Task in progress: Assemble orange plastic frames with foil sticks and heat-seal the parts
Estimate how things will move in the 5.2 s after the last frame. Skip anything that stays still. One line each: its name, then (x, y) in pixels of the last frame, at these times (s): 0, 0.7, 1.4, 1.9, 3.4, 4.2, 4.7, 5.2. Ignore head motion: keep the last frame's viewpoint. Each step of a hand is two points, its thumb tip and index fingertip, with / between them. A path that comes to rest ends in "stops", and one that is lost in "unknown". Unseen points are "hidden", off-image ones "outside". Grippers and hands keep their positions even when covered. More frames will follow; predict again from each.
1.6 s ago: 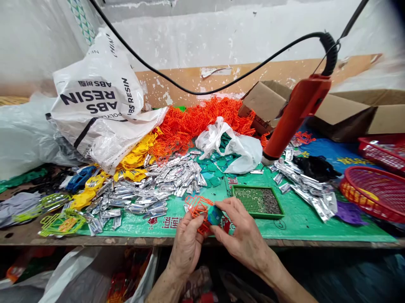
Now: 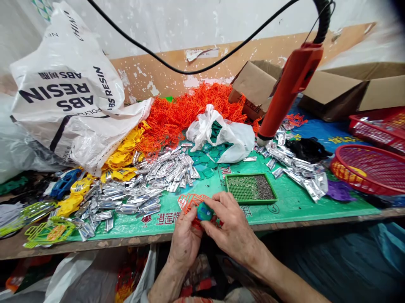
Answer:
orange plastic frame: (197, 209) (200, 211) (198, 210) (198, 211) (204, 217) (213, 218) (220, 214) (221, 215)
teal translucent plastic piece: (204, 212) (211, 209) (203, 213) (203, 212) (204, 216) (214, 216) (221, 213) (221, 212)
red corded electric screwdriver: (287, 93) (287, 93) (287, 93) (287, 93) (287, 93) (282, 87) (276, 129) (275, 135)
left hand: (197, 206)/(201, 200) (196, 205)/(199, 200) (196, 205)/(199, 199) (197, 209)/(197, 201) (207, 216)/(203, 204) (217, 216)/(213, 205) (225, 212)/(222, 204) (225, 212)/(223, 202)
right hand: (207, 217)/(200, 203) (213, 213)/(207, 201) (205, 217)/(198, 204) (207, 218)/(199, 203) (264, 189)/(288, 170) (260, 109)/(262, 102) (250, 149)/(254, 143) (249, 150)/(255, 148)

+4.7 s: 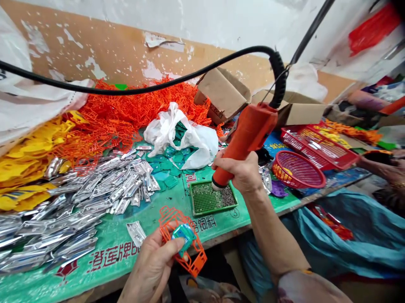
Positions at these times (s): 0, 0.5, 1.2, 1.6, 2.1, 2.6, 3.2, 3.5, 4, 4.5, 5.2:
orange plastic frame: (182, 240) (184, 240) (184, 238) (183, 237) (183, 238) (183, 238) (185, 237) (185, 236) (186, 233) (186, 231) (182, 228)
teal translucent plastic piece: (184, 237) (184, 236) (185, 234) (184, 231) (184, 233) (183, 232) (186, 232) (187, 231) (188, 230) (187, 229) (183, 225)
red corded electric screwdriver: (244, 143) (241, 148) (240, 150) (257, 142) (254, 178) (250, 176) (257, 180) (269, 182) (264, 149) (255, 152) (251, 153)
left hand: (188, 236)/(186, 224) (189, 236)/(187, 221) (187, 232)/(184, 219) (189, 230)/(186, 218) (189, 232)/(188, 219) (190, 232)/(189, 223) (191, 232)/(194, 225) (194, 232)/(194, 223) (192, 229)/(193, 220) (191, 226)/(190, 220) (186, 224)/(181, 216)
right hand: (216, 161)/(220, 153) (215, 160)/(220, 158) (214, 162)/(219, 159) (226, 157)/(231, 149) (205, 203)/(219, 160) (198, 209)/(208, 180) (194, 216)/(198, 199) (200, 217)/(204, 195) (229, 162)/(233, 162) (223, 162)/(229, 162) (219, 163)/(225, 162)

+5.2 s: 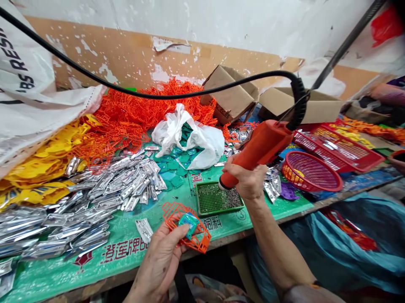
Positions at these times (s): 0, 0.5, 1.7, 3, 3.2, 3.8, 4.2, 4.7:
red corded electric screwdriver: (256, 153) (287, 161) (273, 175) (261, 153) (260, 152) (293, 150) (279, 182) (267, 180)
right hand: (224, 164)/(231, 163) (239, 183)/(251, 166) (214, 204)/(228, 168) (229, 163)/(235, 162) (228, 163)/(235, 162) (246, 165)/(252, 157) (228, 211)/(239, 167) (219, 208)/(227, 174)

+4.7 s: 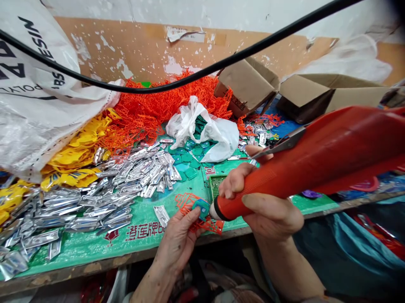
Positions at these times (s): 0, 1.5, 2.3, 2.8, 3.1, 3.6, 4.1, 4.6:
orange plastic frame: (199, 213) (168, 233) (130, 232) (138, 221) (147, 229) (161, 221) (170, 215) (174, 215)
teal translucent plastic piece: (201, 210) (174, 229) (136, 226) (142, 223) (155, 234) (162, 228) (169, 222) (177, 215)
red corded electric screwdriver: (307, 164) (265, 77) stops
silver foil stick: (161, 215) (161, 215) (164, 218) (167, 210) (163, 217) (168, 220) (175, 222) (181, 235)
left hand: (202, 208)/(200, 203) (172, 235)/(170, 219) (122, 227)/(129, 225) (133, 236)/(127, 225) (150, 228)/(150, 221) (159, 229)/(157, 204) (167, 230)/(174, 217) (172, 239)/(178, 230)
right hand: (244, 195)/(250, 163) (217, 169)/(235, 146) (170, 217)/(164, 221) (170, 208)/(177, 207) (167, 216)/(173, 213) (176, 216)/(176, 222) (185, 225)/(183, 218) (192, 230)/(186, 229)

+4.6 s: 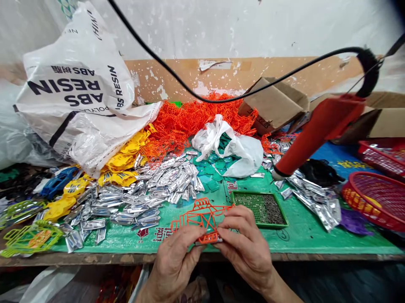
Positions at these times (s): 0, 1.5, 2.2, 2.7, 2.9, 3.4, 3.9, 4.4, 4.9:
orange plastic frame: (204, 221) (213, 224) (212, 224) (212, 243) (220, 252) (217, 228) (226, 230) (218, 227) (216, 222)
red corded electric screwdriver: (315, 136) (315, 136) (315, 136) (315, 136) (315, 136) (315, 136) (305, 129) (301, 165) (297, 170)
silver foil stick: (211, 241) (210, 247) (209, 245) (218, 261) (229, 258) (217, 225) (226, 230) (217, 223) (214, 219)
left hand: (201, 244)/(208, 235) (198, 248)/(206, 245) (199, 244)/(209, 239) (207, 263)/(208, 279) unknown
right hand: (221, 238)/(216, 235) (229, 243)/(221, 239) (229, 241)/(222, 238) (217, 267)/(225, 267) (225, 265)/(234, 268) (321, 150)/(354, 127) (261, 162)/(269, 155) (254, 189)/(258, 185) (249, 193)/(254, 192)

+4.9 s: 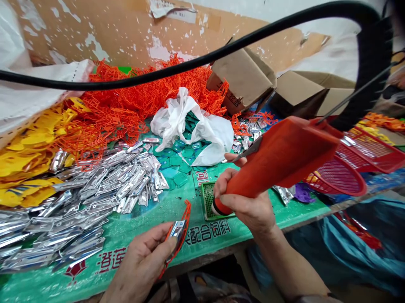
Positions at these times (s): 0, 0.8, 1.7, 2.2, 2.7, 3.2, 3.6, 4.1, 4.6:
orange plastic frame: (180, 233) (187, 230) (187, 233) (188, 233) (190, 234) (186, 240) (187, 239) (191, 236) (189, 246)
red corded electric screwdriver: (273, 163) (273, 170) (268, 171) (269, 174) (346, 169) hidden hidden hidden (333, 211)
silver foil stick: (177, 232) (186, 232) (185, 234) (185, 234) (189, 232) (186, 238) (187, 236) (191, 237) (191, 240)
left hand: (182, 234)/(188, 226) (190, 236)/(196, 224) (188, 240)/(193, 225) (189, 240)/(194, 225) (195, 238)/(201, 229) (196, 244)/(203, 231) (196, 241)/(203, 231) (201, 242)/(206, 233) (202, 240)/(208, 236)
right hand: (218, 196)/(223, 193) (217, 199)/(224, 187) (218, 198)/(225, 189) (215, 202)/(222, 192) (242, 208)/(259, 180) (216, 256)/(237, 169) (220, 261)/(236, 192) (210, 250)/(228, 180) (200, 256)/(213, 194)

